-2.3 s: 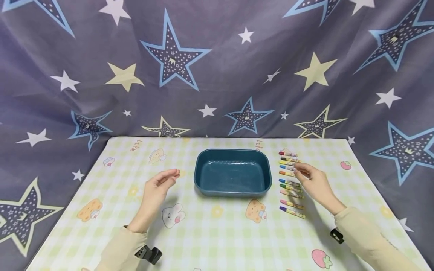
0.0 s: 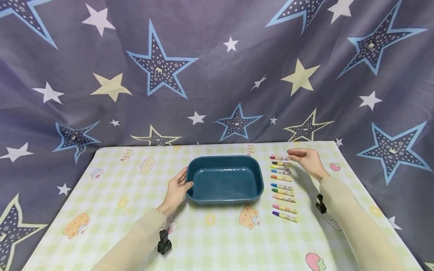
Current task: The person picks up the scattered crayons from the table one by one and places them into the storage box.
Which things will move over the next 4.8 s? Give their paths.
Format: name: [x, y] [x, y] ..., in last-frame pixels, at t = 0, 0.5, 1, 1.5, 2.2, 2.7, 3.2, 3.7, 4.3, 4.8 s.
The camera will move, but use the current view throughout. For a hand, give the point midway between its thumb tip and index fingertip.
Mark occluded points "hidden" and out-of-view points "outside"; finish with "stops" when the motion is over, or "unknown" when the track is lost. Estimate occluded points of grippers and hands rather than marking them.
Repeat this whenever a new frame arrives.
red crayon: [279, 157] [279, 157] [278, 156] [278, 157] [278, 151] [268, 144] [247, 148] [228, 159] [218, 166] [218, 171]
right hand: [281, 153] [277, 153] [274, 157] [274, 157] [274, 151] [264, 146] [244, 148] [226, 157] [215, 164] [217, 170]

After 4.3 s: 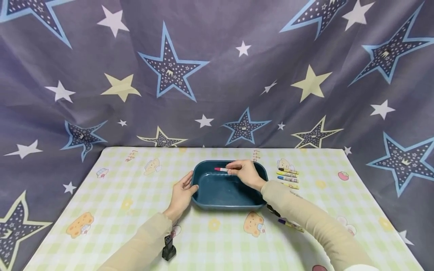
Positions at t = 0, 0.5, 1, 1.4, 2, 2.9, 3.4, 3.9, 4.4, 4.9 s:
right hand: [221, 169] [222, 175] [223, 174] [224, 174] [222, 170] [237, 158] [268, 154] [281, 158] [284, 165] [283, 167]

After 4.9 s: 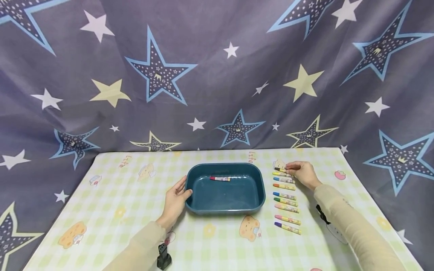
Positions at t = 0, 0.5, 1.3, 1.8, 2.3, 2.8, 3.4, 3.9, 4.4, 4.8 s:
black crayon: [284, 170] [284, 169] [284, 169] [283, 168] [277, 158] [254, 158] [225, 170] [220, 179] [220, 181] [220, 183]
right hand: [279, 169] [279, 168] [279, 167] [278, 167] [272, 158] [251, 157] [223, 168] [217, 178] stops

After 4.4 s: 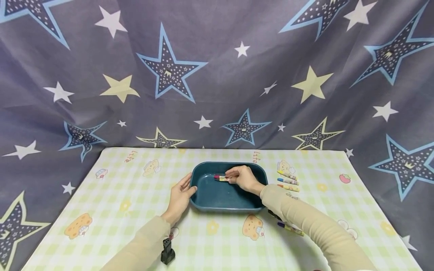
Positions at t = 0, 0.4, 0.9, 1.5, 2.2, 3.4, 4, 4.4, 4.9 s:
yellow crayon: [287, 174] [287, 174] [287, 174] [287, 174] [287, 174] [287, 170] [279, 159] [262, 161] [243, 166]
right hand: [221, 177] [221, 177] [224, 170] [270, 157] [281, 171] [282, 168] [273, 158] [258, 160] [239, 164]

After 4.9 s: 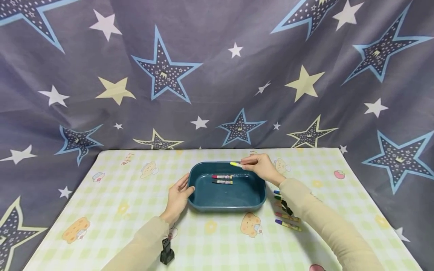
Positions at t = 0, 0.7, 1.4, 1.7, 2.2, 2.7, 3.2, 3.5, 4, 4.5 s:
yellow crayon: [239, 165] [225, 174] [222, 179] stops
right hand: [236, 163] [221, 173] [218, 175] [218, 175] [219, 170] [240, 162] [271, 161] [279, 168] [274, 175] [274, 173]

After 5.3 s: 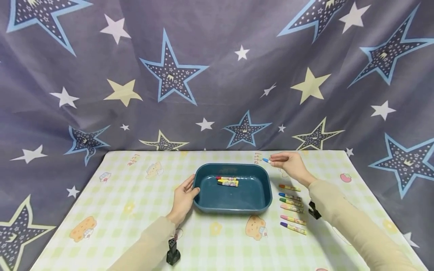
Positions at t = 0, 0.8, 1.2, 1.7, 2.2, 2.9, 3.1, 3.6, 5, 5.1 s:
light blue crayon: [271, 162] [230, 176] [229, 183] [228, 187] stops
orange crayon: [290, 187] [290, 187] [290, 187] [290, 187] [290, 187] [290, 187] [290, 187] [290, 187] [279, 165] [271, 165]
right hand: [263, 160] [224, 174] [221, 180] [220, 183] [220, 178] [263, 164] [275, 170] [283, 183] [273, 163] [266, 162]

